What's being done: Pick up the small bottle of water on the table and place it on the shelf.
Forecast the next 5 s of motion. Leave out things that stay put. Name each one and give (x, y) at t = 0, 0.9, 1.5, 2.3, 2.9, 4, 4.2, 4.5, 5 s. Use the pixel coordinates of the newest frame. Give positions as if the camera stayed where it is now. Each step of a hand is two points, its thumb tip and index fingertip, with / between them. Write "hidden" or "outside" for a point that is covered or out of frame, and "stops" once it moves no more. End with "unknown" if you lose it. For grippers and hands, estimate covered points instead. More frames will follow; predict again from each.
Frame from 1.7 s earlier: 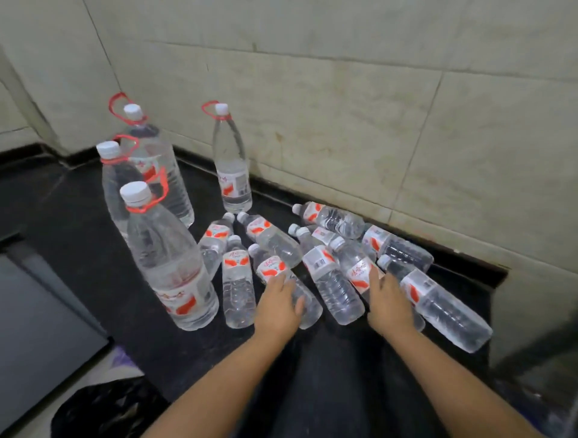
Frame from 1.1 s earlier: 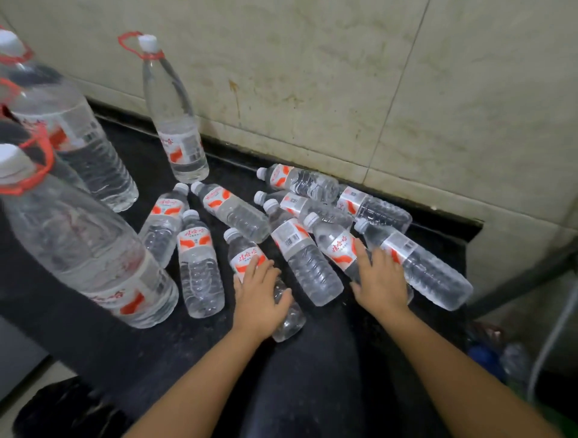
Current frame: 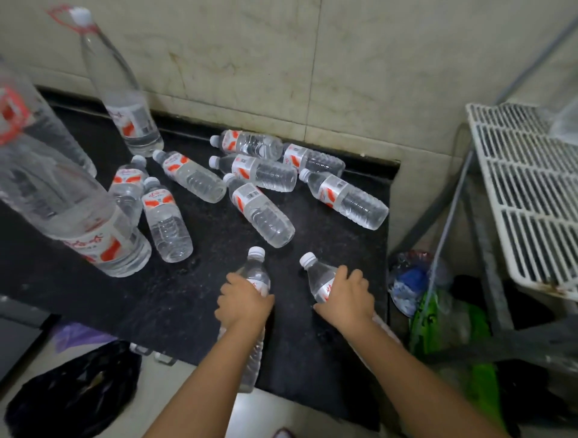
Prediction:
small water bottle: (247, 318) (313, 138) outside outside outside outside outside stops
small water bottle: (343, 303) (433, 101) outside outside outside outside outside stops
left hand: (273, 296)/(231, 281) (348, 122)/(288, 89) outside outside outside outside outside (538, 119)/(510, 87) (279, 203)/(253, 192)
right hand: (312, 302)/(339, 269) (414, 60)/(476, 37) outside outside outside outside outside outside (317, 172)/(316, 147)

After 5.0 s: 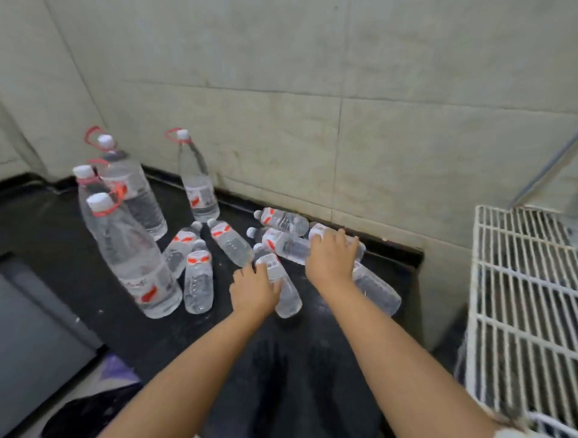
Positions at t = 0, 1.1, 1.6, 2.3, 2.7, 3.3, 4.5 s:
small water bottle: (278, 282) (262, 327) (242, 366) (262, 275) (383, 166) outside outside
small water bottle: (372, 287) (331, 327) (325, 376) (327, 276) (558, 162) outside outside
left hand: (278, 277)/(261, 265) (277, 339)/(277, 298) (254, 379)/(246, 342) (276, 270)/(253, 251) (414, 163)/(370, 129) outside outside
right hand: (313, 255)/(317, 233) (324, 344)/(349, 316) (304, 389)/(337, 352) (312, 265)/(343, 242) (506, 134)/outside outside outside

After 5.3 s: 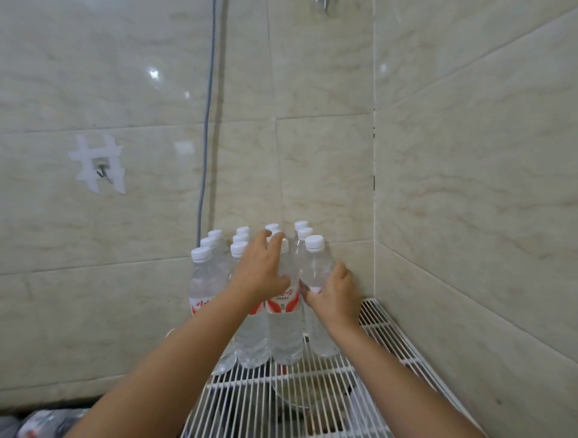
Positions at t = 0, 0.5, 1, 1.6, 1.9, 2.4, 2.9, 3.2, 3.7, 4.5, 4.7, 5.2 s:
small water bottle: (284, 303) (283, 301) (279, 302) (265, 284) stops
small water bottle: outside outside outside outside outside outside outside outside outside outside outside (172, 328)
small water bottle: outside outside outside outside outside outside outside outside outside outside (60, 326) (268, 312)
left hand: (288, 274)/(283, 231) (291, 314)/(282, 251) (288, 328)/(278, 273) outside outside outside outside outside outside outside outside (199, 318)/(144, 299)
right hand: (297, 278)/(331, 267) (311, 315)/(340, 264) (301, 316)/(314, 292) (64, 390)/(79, 355) outside outside outside outside outside outside outside/(54, 287) (234, 317)/(286, 286)

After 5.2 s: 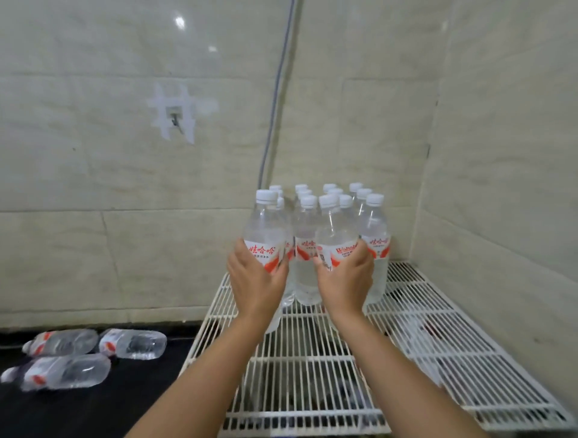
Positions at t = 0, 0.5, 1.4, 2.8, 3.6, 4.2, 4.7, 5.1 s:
small water bottle: (266, 260) (274, 268) (273, 269) (277, 266) stops
small water bottle: (338, 257) (352, 271) (347, 275) (324, 266) (317, 265) stops
left hand: (287, 254)/(238, 236) (295, 270)/(252, 246) (293, 277)/(255, 249) (288, 298)/(272, 252) (293, 298)/(262, 252) (225, 296)/(212, 274) outside (29, 398)/(25, 388)
right hand: (313, 258)/(357, 236) (334, 274)/(364, 249) (326, 290)/(357, 263) (308, 286)/(339, 246) (307, 284)/(333, 258) (263, 308)/(275, 278) (48, 356)/(62, 335) (94, 357)/(113, 335)

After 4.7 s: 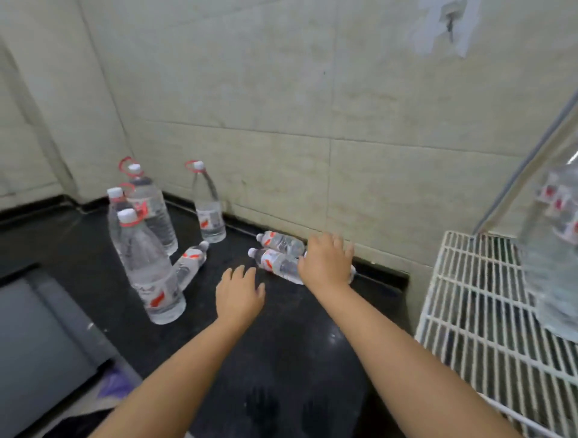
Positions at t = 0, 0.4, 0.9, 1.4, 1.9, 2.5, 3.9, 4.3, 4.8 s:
small water bottle: (280, 265) (280, 265) (281, 266) (276, 274) (248, 347) (239, 367) outside outside outside
small water bottle: (343, 270) (343, 270) (329, 265) (318, 271) (297, 355) (298, 371) outside outside outside
left hand: (261, 281)/(252, 266) (269, 276)/(266, 267) (290, 264)/(285, 263) (288, 266)/(285, 272) (258, 349)/(258, 347) (260, 356)/(236, 332) outside outside outside
right hand: (306, 256)/(312, 243) (308, 265)/(321, 252) (321, 294)/(337, 271) (317, 283)/(333, 265) (295, 379)/(318, 346) (277, 373)/(303, 340) outside outside outside

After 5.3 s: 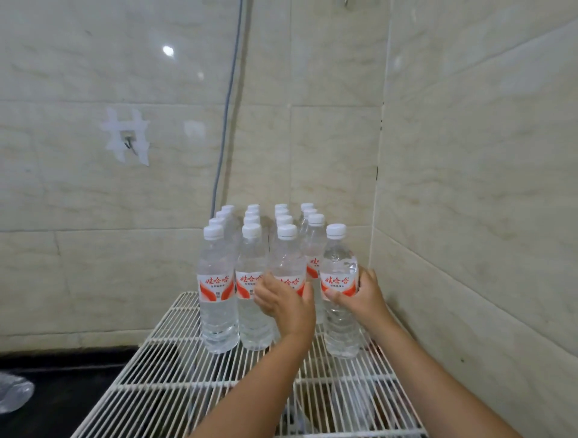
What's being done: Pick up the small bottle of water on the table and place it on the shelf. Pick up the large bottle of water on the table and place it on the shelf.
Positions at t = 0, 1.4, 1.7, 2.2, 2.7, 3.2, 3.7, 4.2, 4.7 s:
small water bottle: (340, 290) (325, 284) (322, 286) hidden hidden hidden hidden hidden hidden
left hand: (310, 277)/(264, 271) (300, 362)/(281, 277) (241, 319)/(222, 272) outside unknown
right hand: (322, 295)/(340, 273) (314, 313)/(328, 289) (292, 315)/(314, 279) outside outside outside outside outside outside

